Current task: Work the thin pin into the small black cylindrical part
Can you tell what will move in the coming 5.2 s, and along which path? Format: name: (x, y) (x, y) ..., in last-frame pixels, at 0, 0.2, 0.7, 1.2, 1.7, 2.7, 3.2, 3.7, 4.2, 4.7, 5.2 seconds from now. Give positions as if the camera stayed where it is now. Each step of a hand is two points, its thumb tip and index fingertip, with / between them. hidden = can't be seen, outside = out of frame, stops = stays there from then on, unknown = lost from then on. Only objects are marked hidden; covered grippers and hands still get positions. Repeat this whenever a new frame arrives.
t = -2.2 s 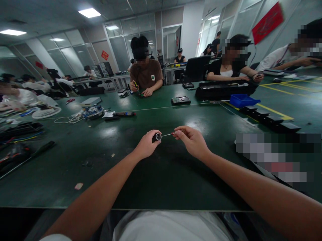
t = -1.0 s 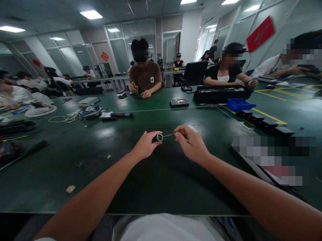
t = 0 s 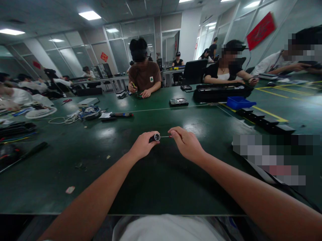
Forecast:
right hand: (172, 133)/(168, 134) (171, 135)/(169, 133) (173, 133)/(170, 136) (173, 133)/(171, 130) (179, 124)/(178, 128) (175, 130)/(173, 131) (174, 130)/(172, 132) (175, 129)/(174, 130) (175, 127)/(174, 131) (175, 127)/(174, 132) (173, 132)/(173, 133)

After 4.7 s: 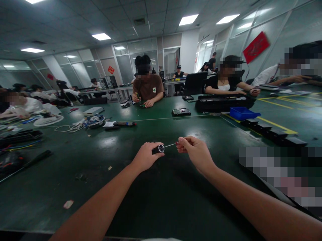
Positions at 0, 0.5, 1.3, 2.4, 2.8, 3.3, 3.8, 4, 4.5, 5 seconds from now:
right hand: (178, 138)/(178, 143) (177, 143)/(176, 144) (177, 143)/(174, 145) (182, 136)/(181, 141) (179, 138)/(178, 142) (178, 141)/(176, 143) (179, 140)/(177, 142) (179, 140)/(177, 142) (176, 144)/(176, 145) (176, 145)/(173, 143)

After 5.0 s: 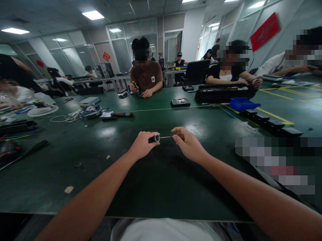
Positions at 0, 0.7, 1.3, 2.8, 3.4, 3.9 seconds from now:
right hand: (174, 135)/(171, 132) (176, 133)/(172, 131) (175, 133)/(172, 132) (176, 130)/(175, 133) stops

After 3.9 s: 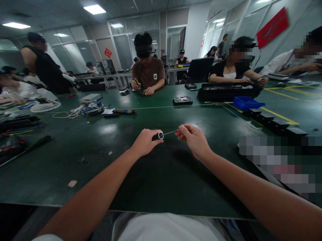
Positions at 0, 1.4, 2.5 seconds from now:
thin pin-like screwdriver with red handle: (176, 131) (175, 133) (181, 127)
right hand: (179, 126)/(177, 129) (177, 130)/(176, 128) (188, 122)/(185, 124)

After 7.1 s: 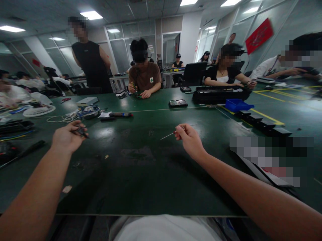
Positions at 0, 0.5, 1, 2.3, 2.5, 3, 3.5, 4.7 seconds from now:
small black cylinder with silver rim: (80, 131) (146, 130) (154, 138) stops
thin pin-like screwdriver with red handle: (174, 133) (177, 128) (173, 132) (170, 137) (170, 137) (170, 138) (169, 136) (171, 135)
left hand: (79, 129)/(79, 122) (149, 139)/(150, 127) (157, 144)/(159, 134) (157, 145)/(160, 136) (156, 144)/(159, 135) (157, 144)/(159, 135) (156, 143)/(158, 135) (158, 145)/(160, 135)
right hand: (177, 127)/(176, 130) (181, 124)/(180, 126) (177, 127)/(175, 127) (172, 133)/(170, 138) (171, 135)/(168, 132) (171, 137)/(167, 130) (171, 135)/(171, 132) (174, 131)/(172, 133)

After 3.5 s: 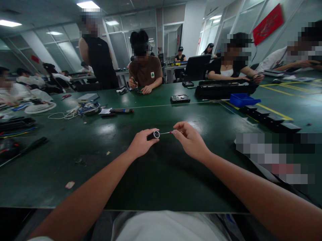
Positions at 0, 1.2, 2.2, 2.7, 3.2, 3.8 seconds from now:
thin pin-like screwdriver with red handle: (171, 132) (173, 131) (177, 130) stops
left hand: (157, 140)/(160, 131) (160, 141)/(162, 132) (156, 136)/(157, 127) (161, 144)/(161, 141) (165, 146)/(165, 145) (158, 138)/(160, 137)
right hand: (173, 131)/(173, 128) (177, 127)/(174, 129) (181, 125)/(179, 127) stops

